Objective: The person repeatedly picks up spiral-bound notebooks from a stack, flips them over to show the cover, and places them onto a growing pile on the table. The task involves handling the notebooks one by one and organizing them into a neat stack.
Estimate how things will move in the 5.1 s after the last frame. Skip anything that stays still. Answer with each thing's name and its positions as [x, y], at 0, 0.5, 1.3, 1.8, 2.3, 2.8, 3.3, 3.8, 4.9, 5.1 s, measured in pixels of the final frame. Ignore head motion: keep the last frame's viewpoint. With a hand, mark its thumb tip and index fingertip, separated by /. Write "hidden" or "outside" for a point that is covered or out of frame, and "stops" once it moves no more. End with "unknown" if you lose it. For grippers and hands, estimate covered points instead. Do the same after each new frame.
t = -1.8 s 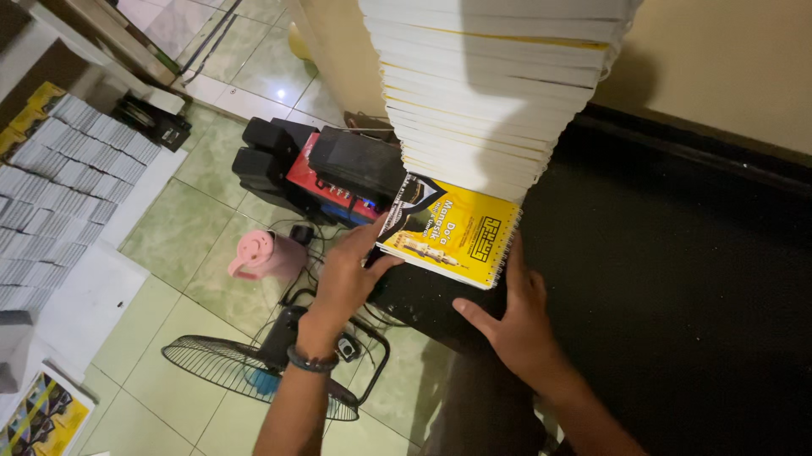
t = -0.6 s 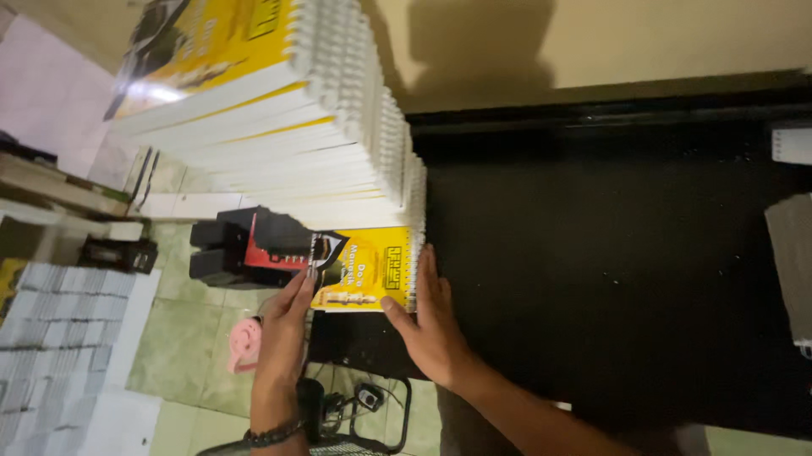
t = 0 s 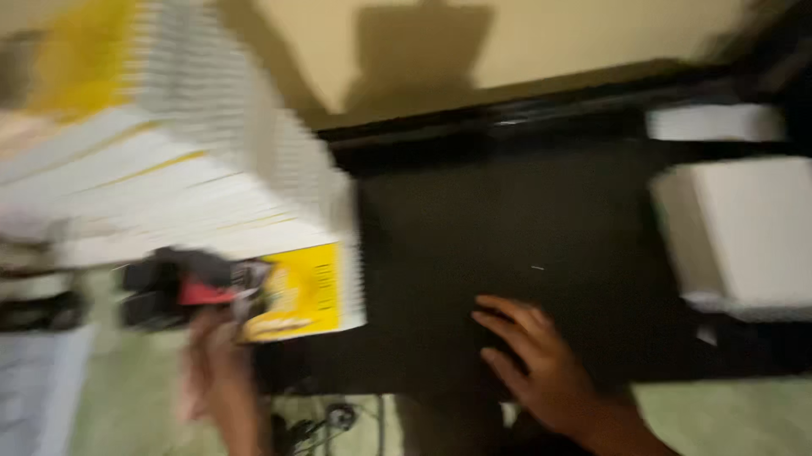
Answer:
yellow-covered spiral notebook: [759, 231] [761, 216] [715, 284] [506, 324] [520, 326] [519, 331] [524, 290] [516, 280] [500, 215] [495, 173]
left hand: [230, 338]/[220, 319] [439, 355]/[433, 335] [492, 351]/[500, 343] [491, 333]/[480, 306] [512, 342]/[500, 308] [514, 345]/[486, 293] [495, 326]/[480, 295] [485, 322]/[443, 279] [496, 270]/[458, 213] [492, 219]/[454, 165]
right hand: [486, 351]/[476, 315] [771, 314]/[776, 294] [774, 297]/[745, 275] [543, 342]/[513, 285] [565, 323]/[547, 297] [547, 335]/[526, 303] [546, 252]/[535, 225] [563, 256]/[572, 218] [528, 270]/[541, 214] [517, 218]/[534, 172]

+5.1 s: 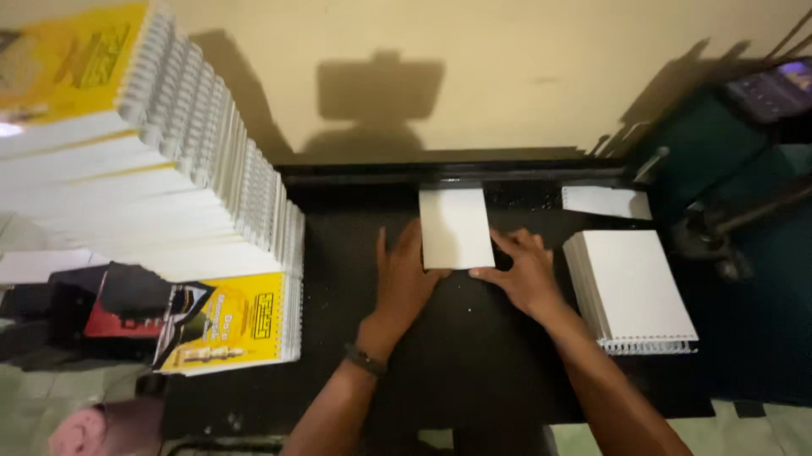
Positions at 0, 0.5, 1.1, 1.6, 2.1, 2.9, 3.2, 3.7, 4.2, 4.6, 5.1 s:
yellow-covered spiral notebook: [455, 227] [457, 226] [457, 228] [460, 228] [461, 228] [461, 229] [458, 231] [461, 263] [482, 282] [476, 273] [465, 241]
left hand: [449, 267]/[422, 215] [457, 274]/[411, 215] [454, 270]/[420, 214] [461, 270]/[424, 214] [459, 270]/[421, 218] [457, 272]/[425, 221] [453, 272]/[425, 221] [445, 264]/[432, 242] [450, 271]/[451, 260] [443, 261]/[424, 235] [455, 273]/[452, 254]
right hand: [472, 270]/[489, 231] [471, 274]/[492, 232] [473, 274]/[491, 234] [476, 275]/[492, 232] [477, 274]/[491, 232] [475, 273]/[490, 235] [473, 276]/[488, 235] [490, 259]/[492, 241] [509, 280]/[501, 271] [500, 282]/[493, 275] [474, 305]/[485, 228]

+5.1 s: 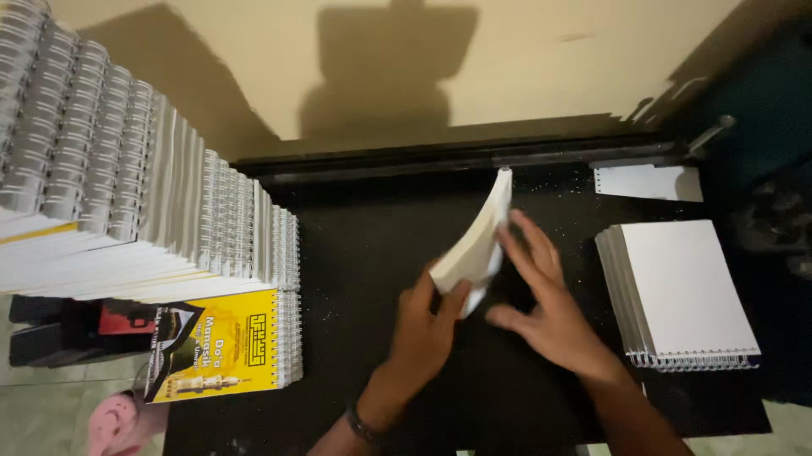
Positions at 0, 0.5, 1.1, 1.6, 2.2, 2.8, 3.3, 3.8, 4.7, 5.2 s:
yellow-covered spiral notebook: [476, 244] [484, 253] [460, 249] [476, 258] [471, 260] [460, 266] [463, 263] [458, 274] [208, 349] [212, 343]
left hand: [465, 286]/[461, 260] [472, 293]/[468, 259] [435, 271]/[430, 249] [445, 277]/[424, 241] [434, 265]/[421, 243] [443, 280]/[421, 258] [436, 275]/[424, 253] [381, 319]/[379, 283] [145, 424]/[105, 389] [71, 434]/[103, 376]
right hand: [488, 316]/[500, 229] [499, 289]/[537, 212] [634, 251]/[638, 233] [518, 276]/[530, 239] [523, 272]/[536, 246] [513, 269]/[526, 248] [512, 272]/[518, 251] [507, 292]/[521, 245] [269, 388]/[255, 345] [292, 360]/[304, 304]

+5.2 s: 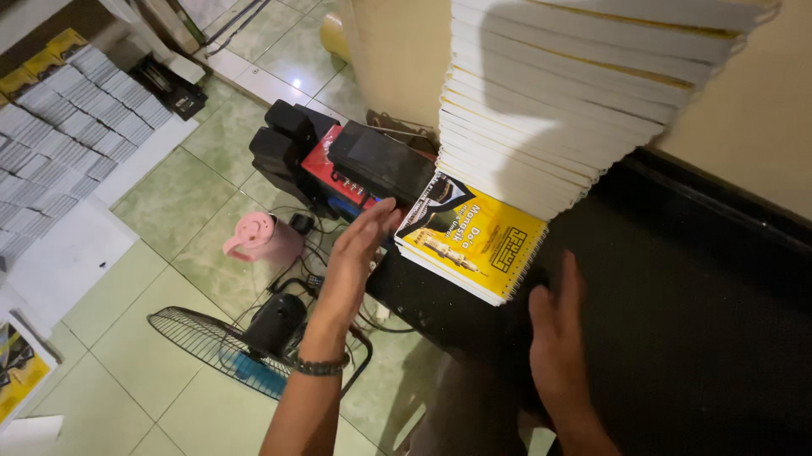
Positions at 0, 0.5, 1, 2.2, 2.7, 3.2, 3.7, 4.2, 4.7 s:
yellow-covered spiral notebook: outside outside outside outside [703, 441] [703, 439] [696, 433] [726, 448] [709, 440]
left hand: [375, 229]/[395, 205] [379, 229]/[383, 204] [595, 378]/[613, 362] outside outside/[745, 429] outside/[719, 424] [722, 455]/[716, 426] outside/[766, 418] [708, 449]/[718, 386]
right hand: [537, 294]/[564, 258] [530, 311]/[563, 272] outside outside outside outside outside/[738, 423] outside outside/[790, 436]

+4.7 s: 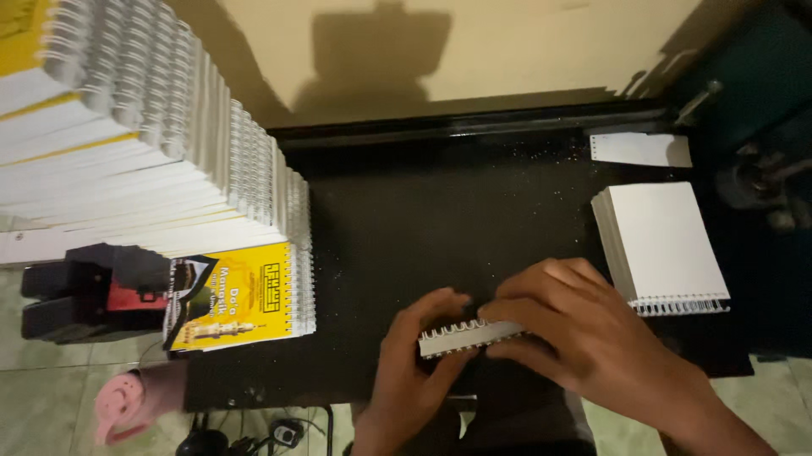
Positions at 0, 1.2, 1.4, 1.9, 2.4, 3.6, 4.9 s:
yellow-covered spiral notebook: [475, 336] [476, 281] [476, 253] [473, 189] stops
left hand: [470, 348]/[449, 295] [468, 339]/[429, 277] [466, 311]/[432, 243] [467, 235]/[428, 174] [476, 231]/[433, 174] [473, 235]/[433, 185] [475, 234]/[433, 182]
right hand: [493, 350]/[478, 312] [495, 348]/[517, 275] [494, 312]/[511, 244] [488, 241]/[511, 189] [490, 236]/[511, 187] stops

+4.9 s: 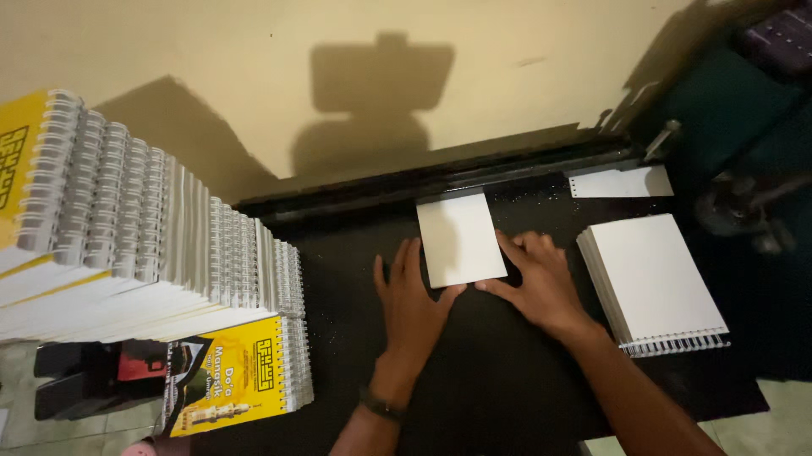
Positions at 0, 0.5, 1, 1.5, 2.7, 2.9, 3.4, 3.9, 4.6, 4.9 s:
yellow-covered spiral notebook: [461, 239] [465, 266] [491, 306] [493, 308] [455, 279] [454, 272] [457, 276] [453, 275] [462, 270] [468, 281]
left hand: [464, 285]/[417, 238] [440, 274]/[399, 247] [454, 316]/[442, 290] [464, 325]/[457, 308] [427, 293]/[428, 271] [406, 288]/[408, 261] [443, 293]/[397, 247] [437, 288]/[386, 249] [424, 286]/[420, 273] [430, 305]/[430, 282]
right hand: [482, 284]/[495, 233] [497, 258]/[504, 244] [521, 299]/[522, 265] [520, 308]/[518, 285] [581, 255]/[615, 224] [548, 263]/[542, 237] [514, 277]/[506, 247] [517, 272]/[509, 252] [509, 267]/[508, 251] [515, 272]/[506, 258]

